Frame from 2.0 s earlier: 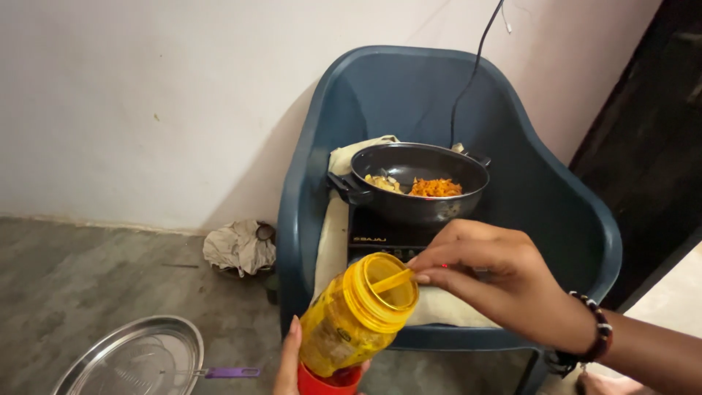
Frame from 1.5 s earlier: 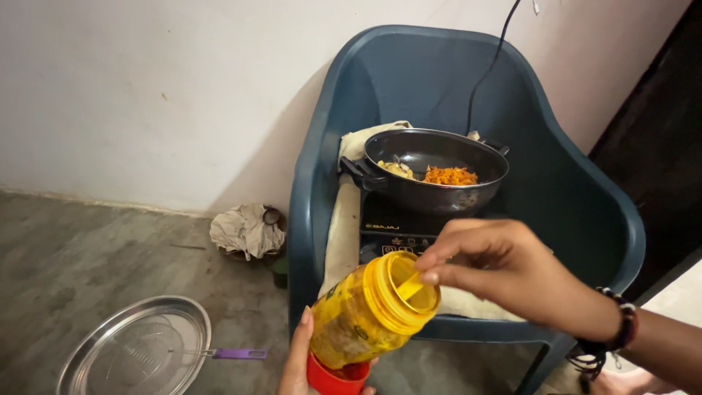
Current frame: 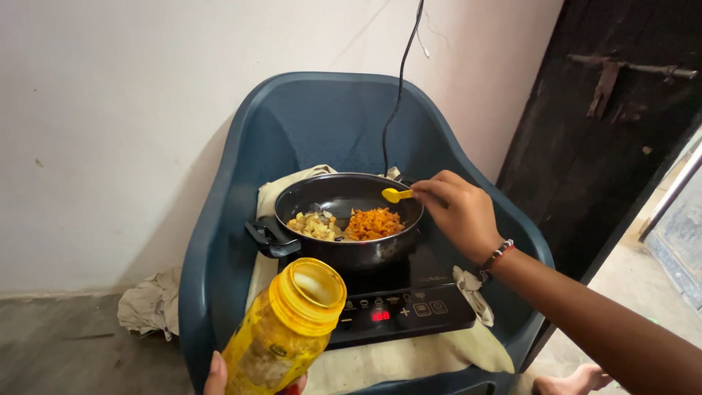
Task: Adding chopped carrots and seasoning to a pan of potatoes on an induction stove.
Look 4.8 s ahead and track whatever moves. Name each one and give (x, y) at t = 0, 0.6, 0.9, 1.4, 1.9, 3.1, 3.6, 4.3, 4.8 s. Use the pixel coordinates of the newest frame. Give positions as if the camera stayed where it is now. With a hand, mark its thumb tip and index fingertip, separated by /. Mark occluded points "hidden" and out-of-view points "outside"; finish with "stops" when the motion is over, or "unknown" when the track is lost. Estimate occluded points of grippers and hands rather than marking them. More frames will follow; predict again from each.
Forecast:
yellow spice jar: (283, 331) (273, 335) (285, 335) (297, 345) outside outside outside outside outside
red jar lid: (292, 387) outside outside outside outside outside outside outside outside
small yellow spoon: (398, 195) (398, 221) (397, 200) hidden hidden hidden hidden hidden hidden
left hand: (212, 353)/(279, 325) (202, 361)/(269, 336) (213, 368)/(269, 352) (216, 380)/(288, 356) outside outside outside outside outside
right hand: (418, 195)/(417, 186) (434, 234)/(416, 224) (433, 208)/(429, 197) (362, 322)/(345, 266) outside/(337, 347) outside outside outside outside

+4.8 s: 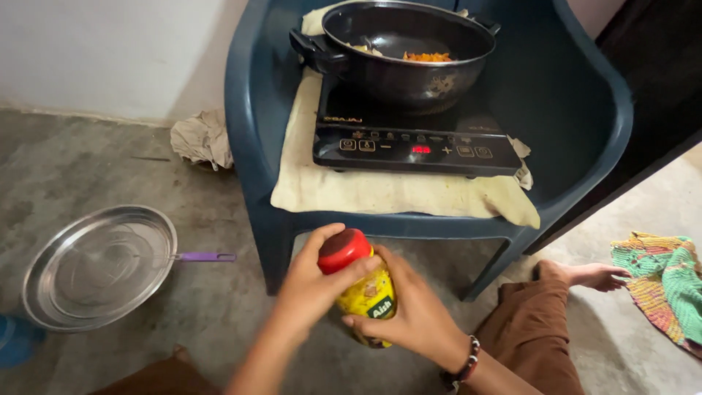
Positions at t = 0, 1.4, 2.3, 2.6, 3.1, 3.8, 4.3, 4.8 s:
yellow spice jar: (367, 296) (331, 312) (319, 299) (314, 295) (319, 275) stops
red jar lid: (343, 250) (325, 308) (326, 287) (326, 280) (319, 268) stops
wire skimmer with purple handle: (137, 259) (137, 259) (137, 259) (137, 259) (137, 259) (129, 236) (128, 107) outside
brown-lidded jar: hidden (361, 305) (354, 272) (356, 257) stops
left hand: (371, 261)/(346, 230) (332, 323)/(325, 285) (337, 276)/(335, 261) (318, 292)/(309, 281) (149, 261)/(137, 250) (130, 236)/(114, 216) (158, 132)/(135, 90) (335, 164)/(335, 133)
right hand: (349, 318)/(366, 246) (369, 329)/(362, 280) (350, 291)/(347, 250) (322, 289)/(314, 265) (209, 275)/(196, 241) (194, 250)/(185, 237) (279, 211)/(272, 212) (578, 100)/(540, 101)

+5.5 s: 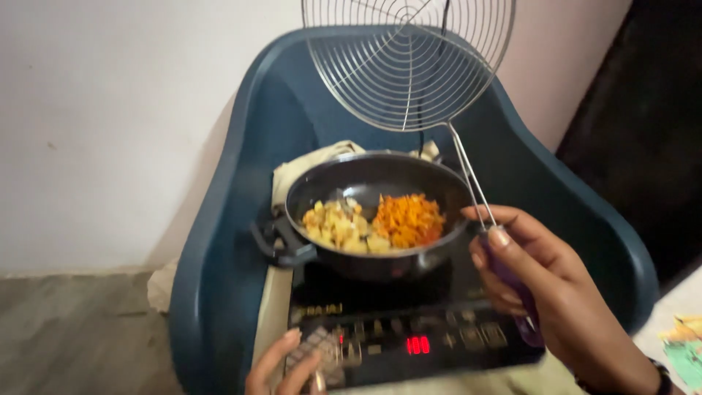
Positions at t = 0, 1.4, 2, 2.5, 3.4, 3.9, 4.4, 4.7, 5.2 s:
wire skimmer with purple handle: (419, 60) (378, 14) (383, 54) (388, 57) (410, 144) (422, 130) (424, 177) (416, 165) (410, 160)
left hand: (315, 369)/(312, 355) (288, 265)/(237, 247) (355, 182)/(336, 160) (365, 181)/(339, 163) (292, 225)/(238, 212) (280, 253)/(256, 231) (279, 246)/(252, 222) stops
right hand: (495, 236)/(472, 219) (477, 147)/(461, 145) (501, 156)/(485, 144) (486, 131)/(476, 109) (517, 151)/(476, 134) (573, 129)/(532, 125) (562, 183)/(527, 172) (545, 172)/(514, 163) (535, 174)/(512, 165)

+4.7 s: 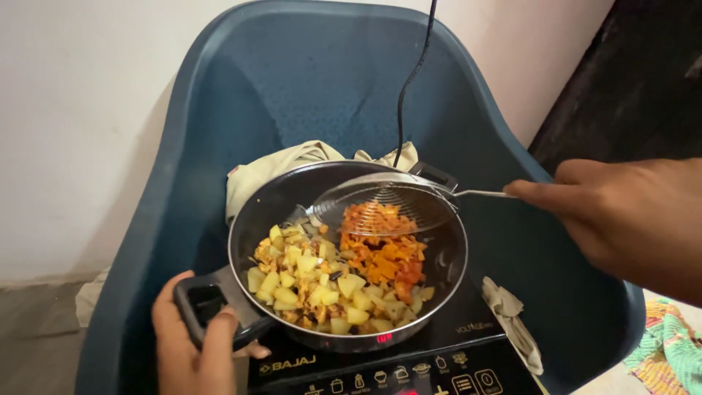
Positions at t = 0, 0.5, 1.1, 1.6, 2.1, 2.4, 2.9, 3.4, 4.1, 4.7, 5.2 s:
wire skimmer with purple handle: (400, 202) (394, 198) (398, 177) (399, 168) (435, 191) (414, 215) outside outside outside (146, 254) (153, 215)
left hand: (224, 311)/(189, 276) (218, 309)/(182, 278) (228, 306)/(189, 278) (252, 301)/(196, 275) (248, 310)/(165, 280) (231, 361)/(123, 326) outside outside outside outside (231, 391)/(268, 384)
right hand: (556, 216)/(514, 197) (546, 221)/(512, 200) (568, 213)/(520, 188) (574, 229)/(526, 197) (599, 311)/(558, 247) (570, 315)/(527, 263) outside outside outside outside outside

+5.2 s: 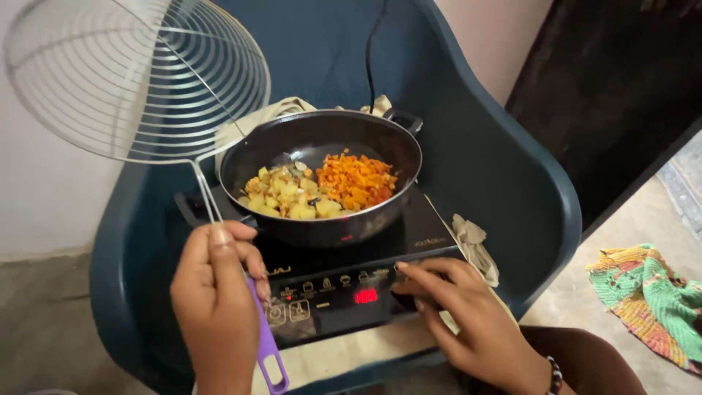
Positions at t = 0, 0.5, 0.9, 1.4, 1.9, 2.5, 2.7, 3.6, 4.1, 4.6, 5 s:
wire skimmer with purple handle: (154, 97) (169, 103) (172, 103) (171, 107) (172, 105) (178, 106) (167, 113) (201, 129) (238, 115) outside outside
left hand: (220, 232)/(249, 238) (229, 236)/(257, 245) (231, 240)/(258, 247) (232, 243)/(258, 250) (233, 244)/(260, 251) (235, 251)/(260, 255) (224, 257)/(254, 262) (260, 265)/(286, 268) (326, 272)/(324, 244) outside outside
right hand: (424, 307)/(400, 259) (414, 307)/(396, 259) (413, 306)/(396, 261) (416, 302)/(401, 255) (421, 298)/(408, 252) (329, 350)/(323, 278) (326, 347)/(320, 277) (403, 311)/(397, 271) (351, 317)/(354, 254) (253, 261)/(245, 204) outside

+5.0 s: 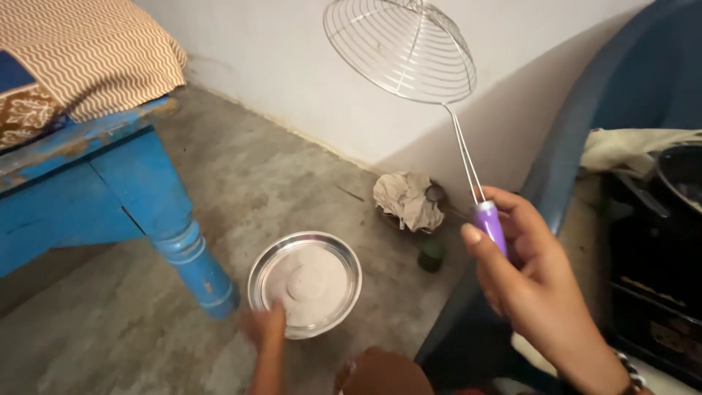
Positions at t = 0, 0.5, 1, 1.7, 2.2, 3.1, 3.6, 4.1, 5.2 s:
wire skimmer with purple handle: (411, 60) (439, 70) outside outside outside outside outside outside outside
round steel plate: (305, 284) (338, 218) (395, 106) outside outside outside outside stops
right hand: (472, 236)/(473, 199) (520, 256)/(523, 213) outside outside outside outside outside outside outside

